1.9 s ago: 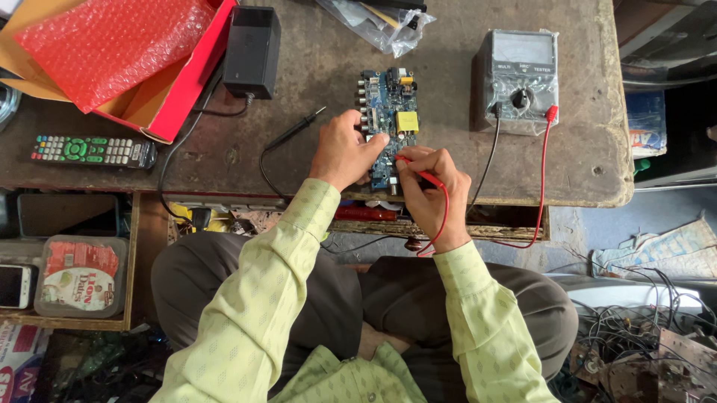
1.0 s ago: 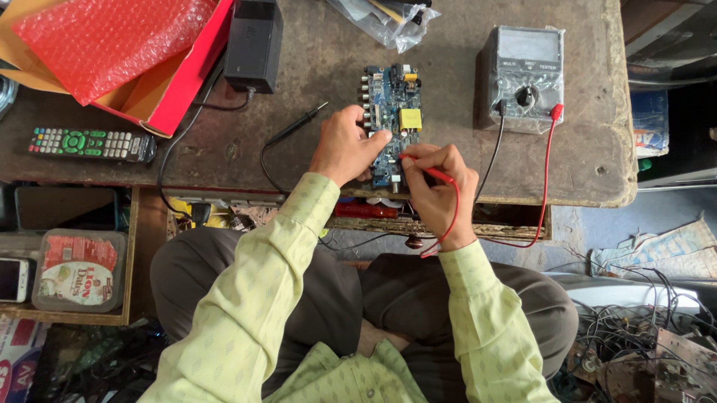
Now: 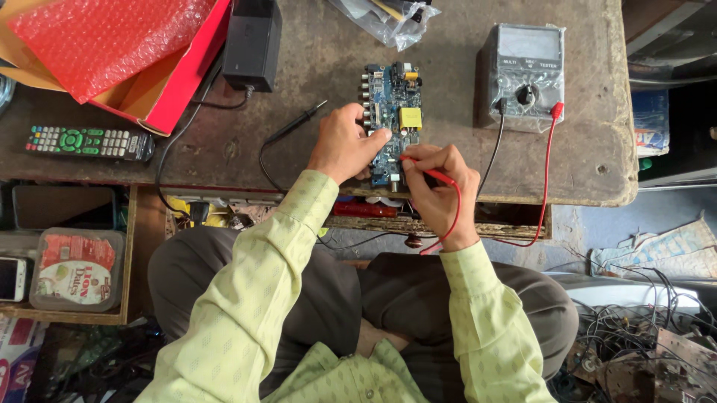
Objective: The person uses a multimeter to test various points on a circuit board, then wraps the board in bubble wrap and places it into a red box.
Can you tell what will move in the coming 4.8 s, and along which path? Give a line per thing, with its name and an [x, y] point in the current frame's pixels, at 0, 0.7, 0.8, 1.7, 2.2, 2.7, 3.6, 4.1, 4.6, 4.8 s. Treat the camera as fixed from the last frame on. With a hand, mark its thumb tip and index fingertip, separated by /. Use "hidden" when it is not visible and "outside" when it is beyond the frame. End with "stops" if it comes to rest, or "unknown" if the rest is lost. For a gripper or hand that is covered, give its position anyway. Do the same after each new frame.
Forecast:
blue circuit board: [391, 125] [394, 125] [394, 125] [392, 125] [392, 126] [392, 126] [391, 126] [385, 110] [366, 107] [366, 107]
red multimeter probe: [430, 171] [435, 171] [435, 171] [424, 170] [431, 174] [426, 163] [424, 166] [467, 237] [474, 242] [475, 236]
left hand: [386, 132]/[372, 130] [389, 131]/[375, 128] [389, 131]/[375, 129] [388, 131]/[375, 129] [387, 132]/[373, 128] [386, 131]/[372, 127] [385, 131]/[369, 122] [385, 117]/[374, 121] [343, 137]/[321, 111] [319, 129]/[285, 96]
right hand: [406, 159]/[421, 164] [412, 159]/[428, 166] [412, 159]/[428, 166] [405, 159]/[418, 164] [407, 159]/[421, 165] [408, 152]/[422, 158] [407, 155]/[421, 160] [449, 220]/[463, 220] [461, 225]/[465, 219] [463, 222]/[466, 216]

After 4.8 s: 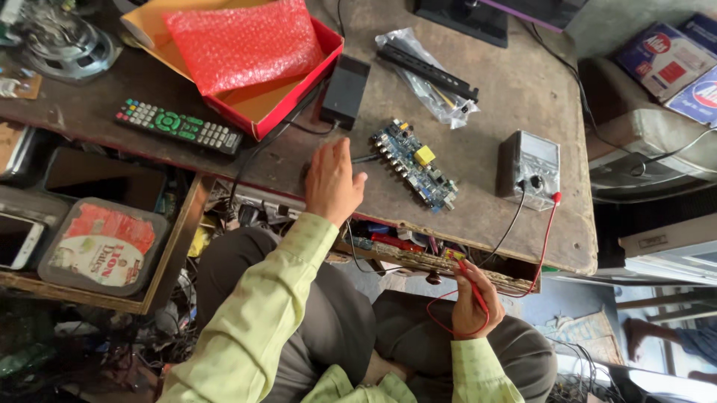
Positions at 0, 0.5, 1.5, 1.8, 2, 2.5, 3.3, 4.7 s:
blue circuit board: [416, 165] [416, 165] [411, 170] [413, 185] [408, 194] stops
red multimeter probe: [474, 288] [471, 296] [454, 201] [448, 224] [439, 246] [462, 183] [457, 174] [449, 178]
black multimeter probe: [361, 159] [348, 146] [353, 137] [359, 156] [372, 144] [382, 140] stops
left hand: [365, 173]/[346, 140] [337, 159]/[339, 150] [344, 174]/[345, 133] [360, 157]/[363, 145] [366, 133]/[370, 135] [395, 145]/[388, 139] [398, 148]/[389, 142] [392, 150]/[385, 142]
right hand: [464, 275]/[468, 270] [464, 282]/[462, 276] [417, 210]/[448, 183] [405, 229]/[436, 212] [407, 243]/[430, 227] [454, 167]/[456, 164] [438, 171]/[444, 168] [430, 172]/[438, 171]

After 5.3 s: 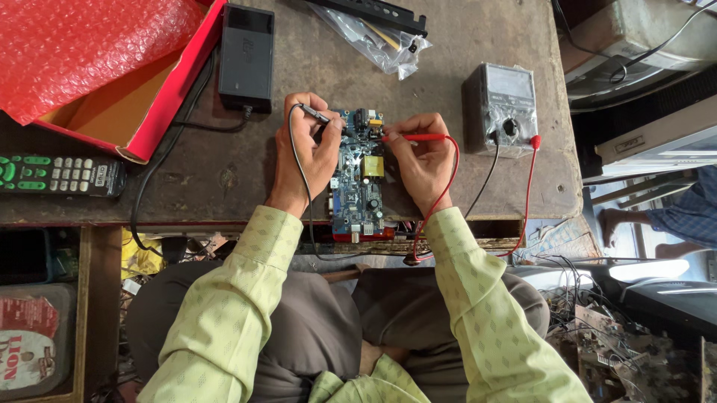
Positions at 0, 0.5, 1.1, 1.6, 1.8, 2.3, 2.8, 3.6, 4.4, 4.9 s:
red multimeter probe: [419, 137] [415, 139] [411, 139] [412, 138] [412, 137] [417, 136] [413, 136] [412, 137] [479, 279] [496, 151]
black multimeter probe: [318, 114] [319, 116] [322, 116] [322, 118] [322, 118] [323, 118] [323, 118] [322, 118] [419, 247] [457, 142]
left hand: [334, 118]/[320, 107] [336, 116]/[321, 107] [344, 118]/[329, 113] [344, 118]/[323, 108] [341, 117]/[323, 109] [340, 119]/[325, 110] [337, 121]/[321, 111] [339, 122]/[321, 111] [415, 258]/[421, 237] [267, 269]/[259, 238]
right hand: [394, 135]/[404, 128] [391, 136]/[401, 133] [387, 138]/[393, 136] [386, 137]/[392, 136] [387, 136]/[393, 134] [391, 134]/[400, 133] [388, 135]/[398, 132] [386, 132]/[401, 135] [437, 250]/[430, 227] [668, 173]/[670, 142]

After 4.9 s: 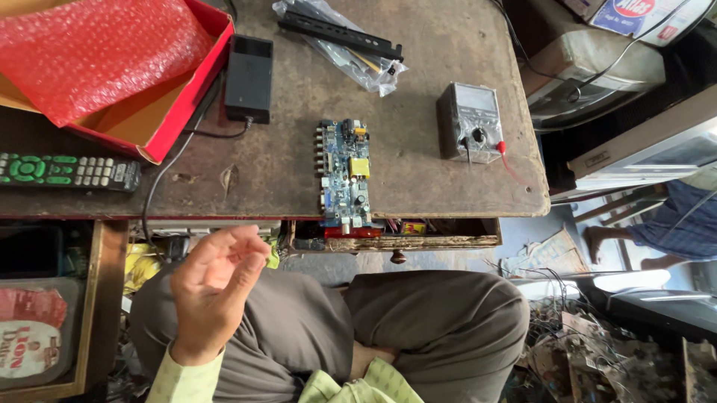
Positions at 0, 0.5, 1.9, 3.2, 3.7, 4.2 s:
blue circuit board: [344, 174] [344, 174] [366, 170] [453, 216] [414, 219] [410, 220]
red multimeter probe: [465, 152] [474, 89] stops
black multimeter probe: [432, 141] [459, 56] stops
red bubble wrap pouch: [95, 53] [95, 53] outside [329, 149] [370, 162] [360, 174]
left hand: [264, 260]/[258, 231] [240, 290]/[231, 261] outside [314, 175]/[310, 169] [351, 184]/[346, 181] [339, 173]/[330, 174]
right hand: [620, 175]/[619, 148] [514, 100]/[486, 51] [357, 205]/[376, 156] [432, 227]/[430, 186] [403, 231]/[405, 189] [400, 232]/[402, 190]

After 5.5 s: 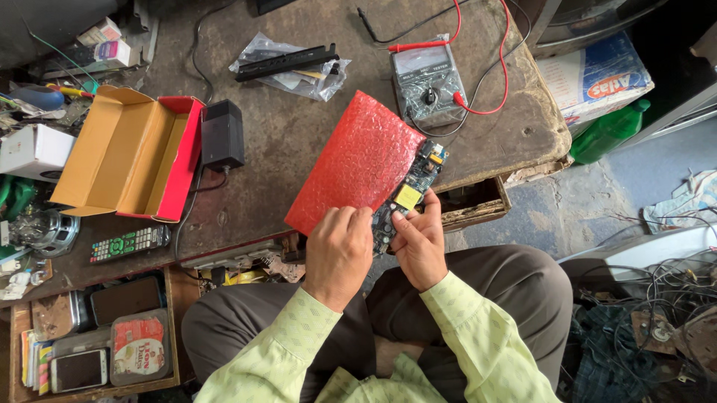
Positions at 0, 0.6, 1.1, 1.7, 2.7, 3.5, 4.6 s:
blue circuit board: [406, 193] [417, 193] [434, 172] [384, 198] hidden hidden hidden
red bubble wrap pouch: [354, 168] [365, 166] [381, 178] [330, 213] [384, 236] [405, 241] [307, 184]
red cardboard box: [134, 154] [134, 154] [134, 154] [134, 154] [134, 154] [128, 137] [308, 148]
left hand: [368, 220]/[368, 210] [374, 231]/[378, 216] [382, 230]/[368, 209] [286, 178]/[308, 170] [361, 227]/[358, 217] [115, 184]/[41, 182] [299, 214]/[275, 185]
right hand: [398, 214]/[418, 180] [402, 214]/[424, 184] [399, 223]/[417, 184] [375, 236]/[379, 201] [407, 257]/[395, 238] [416, 266]/[412, 247] [338, 175]/[331, 165]

